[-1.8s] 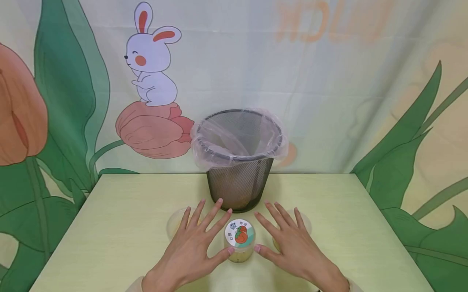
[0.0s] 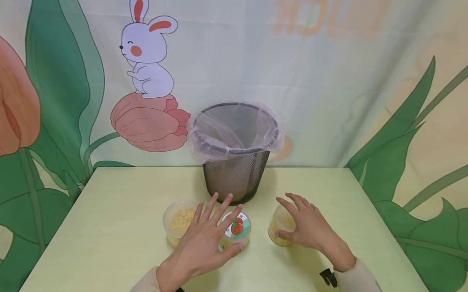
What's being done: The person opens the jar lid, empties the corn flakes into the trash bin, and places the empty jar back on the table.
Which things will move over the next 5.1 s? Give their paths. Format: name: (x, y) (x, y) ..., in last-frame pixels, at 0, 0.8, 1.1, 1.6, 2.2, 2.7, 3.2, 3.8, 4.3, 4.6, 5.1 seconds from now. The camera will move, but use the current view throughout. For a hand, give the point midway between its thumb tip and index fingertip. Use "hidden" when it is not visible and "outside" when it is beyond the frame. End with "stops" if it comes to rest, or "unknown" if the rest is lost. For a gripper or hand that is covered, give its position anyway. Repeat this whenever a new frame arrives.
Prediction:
clear plastic jar of corn flakes: (282, 227) (282, 227) (280, 225) (278, 212) (274, 202) (267, 196) (257, 194) (245, 195) (237, 200) (234, 200) (230, 202)
round translucent jar lid: (287, 216) (287, 216) (285, 214) (283, 204) (282, 198) (280, 193) (274, 191) (262, 192) (251, 199) (248, 199) (245, 198)
left hand: (236, 216) (236, 217) (236, 217) (235, 216) (241, 208) (243, 202) (241, 198) (241, 193) (234, 190) (231, 191) (231, 192)
right hand: (267, 207) (267, 209) (267, 207) (265, 197) (263, 190) (260, 184) (252, 182) (239, 184) (231, 189) (229, 190) (229, 186)

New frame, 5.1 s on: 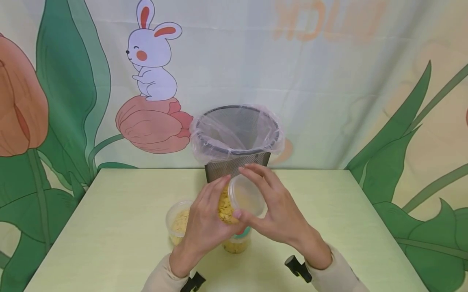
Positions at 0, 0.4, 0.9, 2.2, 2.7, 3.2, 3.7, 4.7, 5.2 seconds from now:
clear plastic jar of corn flakes: (233, 200) (234, 204) (233, 206) (231, 212) (229, 216) (229, 204) stops
round translucent jar lid: (247, 195) (249, 200) (249, 202) (247, 209) (245, 212) (244, 199) stops
left hand: (233, 192) (236, 195) (235, 197) (234, 204) (235, 205) (232, 196) stops
right hand: (231, 185) (231, 192) (230, 198) (233, 214) (233, 218) (238, 177) (230, 183) (232, 205) (230, 202)

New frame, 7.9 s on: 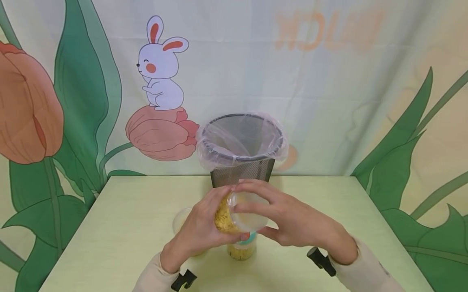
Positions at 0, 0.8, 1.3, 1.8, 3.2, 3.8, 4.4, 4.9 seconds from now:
clear plastic jar of corn flakes: (230, 214) (225, 203) (213, 195) (201, 189) (188, 181) (182, 170) (182, 159) (184, 152)
round translucent jar lid: (250, 212) (278, 202) (284, 211) (286, 219) (286, 224) stops
left hand: (236, 205) (223, 197) (212, 191) (201, 185) (190, 177) (186, 169) (185, 160) (186, 153)
right hand: (241, 212) (261, 201) (267, 206) (269, 211) (271, 216) (271, 200) (276, 174) (279, 144)

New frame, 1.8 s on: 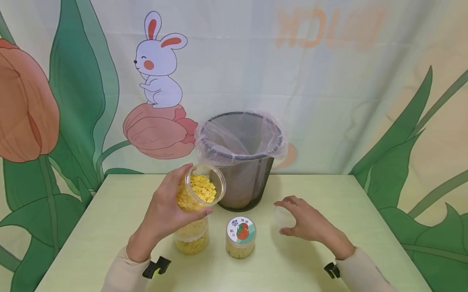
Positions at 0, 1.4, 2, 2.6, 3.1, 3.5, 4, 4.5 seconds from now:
clear plastic jar of corn flakes: (200, 188) (187, 180) (181, 169) (181, 158) (183, 151) (183, 140) (185, 133) (188, 125)
left hand: (200, 184) (189, 176) (185, 168) (184, 158) (185, 151) (186, 142) (189, 133) (190, 128)
right hand: (268, 210) (270, 214) (269, 199) (275, 173) (278, 142) (274, 129) (269, 125) (266, 128)

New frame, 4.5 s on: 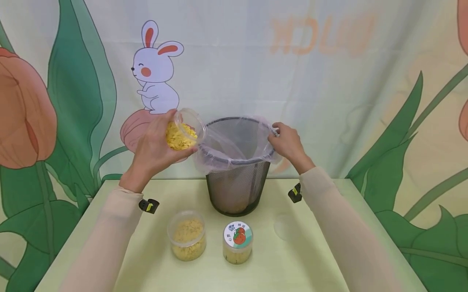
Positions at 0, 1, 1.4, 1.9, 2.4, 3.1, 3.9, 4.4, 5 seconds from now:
clear plastic jar of corn flakes: (184, 130) (197, 119) (202, 117) (206, 117) stops
left hand: (186, 132) (199, 122) (203, 120) (206, 121) (208, 118) stops

